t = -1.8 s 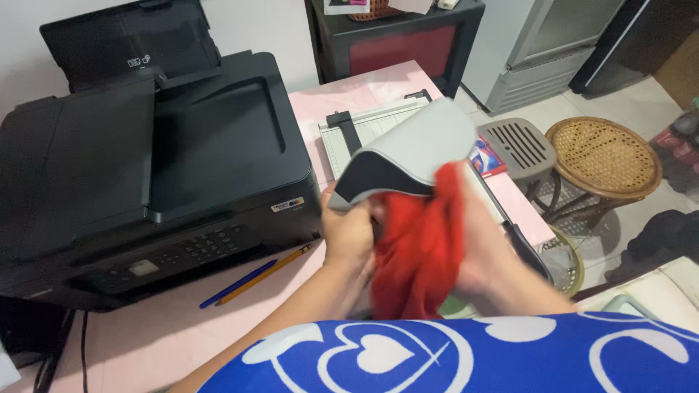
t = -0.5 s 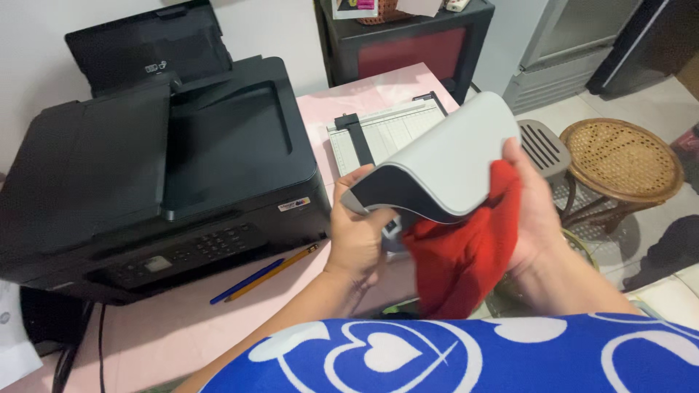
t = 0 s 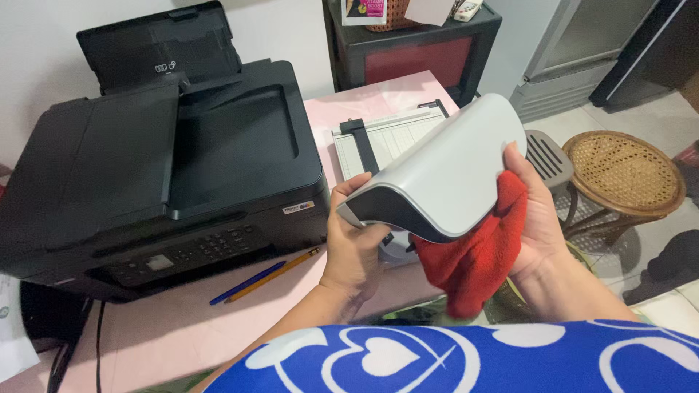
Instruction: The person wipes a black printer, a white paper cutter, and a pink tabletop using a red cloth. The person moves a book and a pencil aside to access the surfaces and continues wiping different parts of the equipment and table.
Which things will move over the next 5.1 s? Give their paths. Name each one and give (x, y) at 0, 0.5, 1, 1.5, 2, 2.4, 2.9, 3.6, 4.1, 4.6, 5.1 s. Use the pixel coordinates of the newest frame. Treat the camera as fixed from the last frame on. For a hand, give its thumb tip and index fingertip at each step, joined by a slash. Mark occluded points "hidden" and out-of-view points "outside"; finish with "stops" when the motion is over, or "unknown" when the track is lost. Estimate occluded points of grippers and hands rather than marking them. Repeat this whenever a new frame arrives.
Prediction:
red cloth: (475, 253) (480, 250) (589, 182) (453, 176) (430, 179) (423, 177) (499, 243) (385, 280) (360, 290) (357, 285) (435, 211)
gray and black curved device: (437, 172) (438, 173) (418, 178) (423, 227) (401, 221) (395, 199) (419, 191) (283, 295) (278, 308) (268, 291) (274, 283)
left hand: (397, 220)/(367, 182) (394, 219)/(368, 174) (381, 209)/(360, 164) (402, 238)/(381, 188) (385, 237)/(369, 190) (387, 215)/(364, 186) (383, 217)/(366, 168) (230, 287)/(248, 284) (226, 318)/(222, 317) (218, 303)/(217, 298) (196, 305)/(182, 311)
right hand: (512, 144)/(469, 143) (508, 143)/(474, 143) (609, 109)/(563, 137) (451, 157)/(437, 159) (436, 187)/(425, 158) (424, 225)/(430, 182) (514, 138)/(489, 151) (342, 264)/(351, 251) (321, 279)/(335, 266) (309, 258)/(324, 251) (408, 158)/(406, 163)

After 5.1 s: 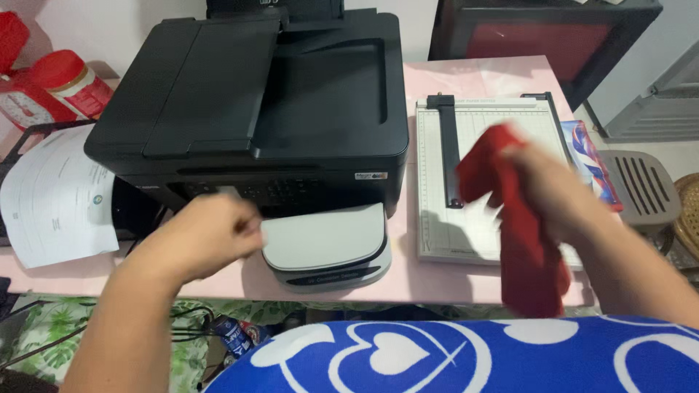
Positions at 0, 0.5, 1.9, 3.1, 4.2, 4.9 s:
red cloth: (519, 218) (469, 193) (494, 126) (565, 175) (561, 223) (550, 138)
left hand: (257, 244)/(244, 246) (452, 257)/(450, 256) (485, 262)/(468, 248) (454, 232)/(459, 175) (485, 265)/(503, 202) (493, 263)/(508, 202)
right hand: (507, 153)/(499, 158) (470, 233)/(469, 194) (488, 142)/(484, 114) (544, 193)/(557, 160) (565, 215)/(582, 188) (553, 126)/(551, 103)

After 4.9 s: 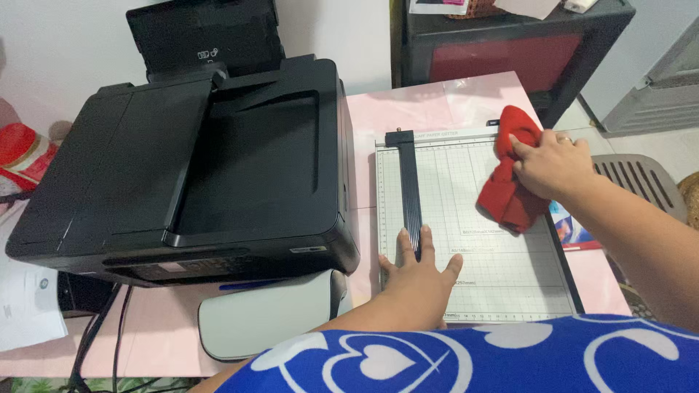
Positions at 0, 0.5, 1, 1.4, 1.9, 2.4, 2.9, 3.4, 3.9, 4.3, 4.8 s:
red cloth: (513, 175) (537, 161) (450, 225) (515, 222) (473, 273) (430, 292) (498, 316) (444, 382) (400, 222) (409, 160) (406, 202)
left hand: (441, 332)/(459, 259) (441, 330)/(459, 258) (431, 336)/(438, 277) (404, 340)/(407, 307) (380, 355)/(374, 328) (362, 326)/(368, 320) (386, 318)/(400, 294) (379, 299)/(384, 236) (369, 340)/(374, 334) (382, 342)/(381, 333) (374, 354)/(371, 341)
right hand: (514, 163)/(512, 137) (527, 146)/(514, 130) (441, 262)/(430, 230) (494, 248)/(510, 216) (454, 300)/(464, 269) (422, 342)/(417, 303) (493, 305)/(550, 314) (428, 344)/(423, 336) (369, 256)/(382, 220) (372, 172)/(396, 147) (372, 228)/(397, 198)

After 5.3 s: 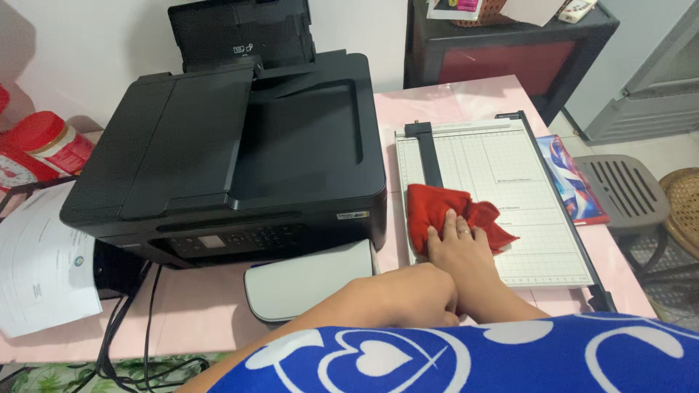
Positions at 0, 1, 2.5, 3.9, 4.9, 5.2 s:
red cloth: (450, 218) (427, 167) (434, 134) (451, 160) (558, 212) (520, 226)
left hand: (451, 323)/(441, 324) (441, 285)/(433, 286) (458, 231)/(448, 191) (453, 249)/(413, 169) (478, 291)/(467, 192) (476, 313)/(485, 213)
right hand: (433, 256)/(434, 223) (400, 203)/(411, 168) (431, 141)/(417, 124) (432, 184)/(434, 157) (588, 205)/(569, 189) (507, 237)/(507, 203)

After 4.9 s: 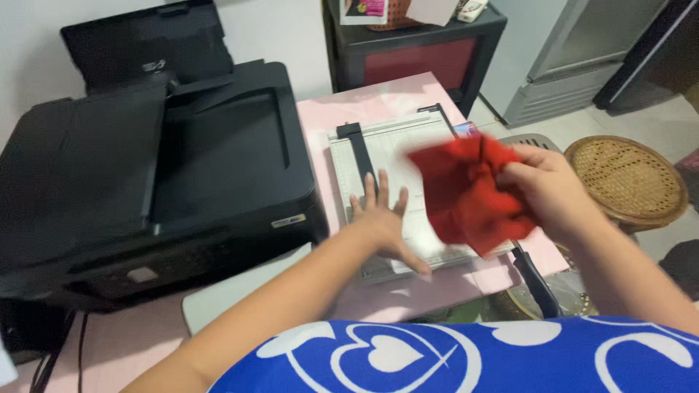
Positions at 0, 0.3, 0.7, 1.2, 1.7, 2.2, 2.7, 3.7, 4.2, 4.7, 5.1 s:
red cloth: (472, 191) (447, 210) (430, 141) (427, 162) (362, 85) (439, 77) (518, 115) (564, 280) (539, 250) (507, 211) (505, 220)
blue and red magazine: (467, 130) (467, 130) (467, 130) (467, 130) (467, 130) (467, 130) (467, 130) (467, 130) (467, 130) (467, 130) (560, 135)
translucent plastic sheet: hidden hidden hidden hidden hidden hidden hidden hidden hidden (513, 150) (526, 164)
left hand: (419, 277)/(398, 185) (421, 298)/(417, 202) (445, 274)/(423, 194) (441, 252)/(412, 177) (438, 224)/(423, 183) (441, 215)/(425, 183) (431, 246)/(423, 184) (416, 260)/(418, 282) (403, 240)/(424, 266) (410, 231)/(423, 268) (411, 235)/(420, 256)
right hand: (493, 181)/(478, 169) (437, 222)/(433, 190) (419, 154)/(415, 130) (436, 178)/(426, 167) (360, 107)/(355, 96) (454, 104)/(449, 104) (516, 119)/(513, 120) (512, 249)/(515, 260) (537, 204)/(524, 201) (522, 174)/(530, 174) (496, 187)/(489, 191)

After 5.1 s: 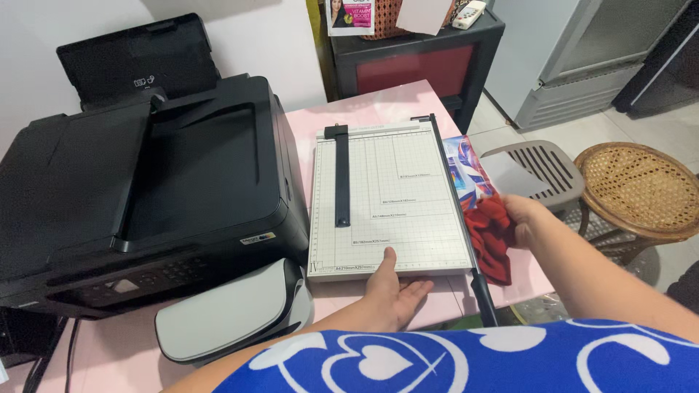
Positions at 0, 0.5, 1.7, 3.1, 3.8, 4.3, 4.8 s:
red cloth: (489, 235) (537, 219) (518, 267) (417, 168) (500, 219) (511, 285) (517, 288)
white paper cutter: (390, 200) (390, 188) (329, 180) stops
blue and red magazine: (467, 172) (495, 172) (441, 174) (408, 239) (396, 120) (416, 190) (387, 208)
translucent plastic sheet: (511, 177) (539, 120) (542, 172) (493, 196) hidden hidden (478, 205)
left hand: (387, 250)/(401, 270) (387, 238)/(402, 247) (395, 175)/(408, 161) (367, 247)/(371, 238) (341, 141)/(346, 134) (352, 216)/(354, 201) (345, 232)/(341, 224)
right hand: (481, 200)/(473, 204) (530, 177)/(542, 172) (536, 211)/(525, 212) (412, 209)/(402, 179) (515, 196)/(511, 186) (467, 234)/(472, 233) (478, 250)/(495, 224)

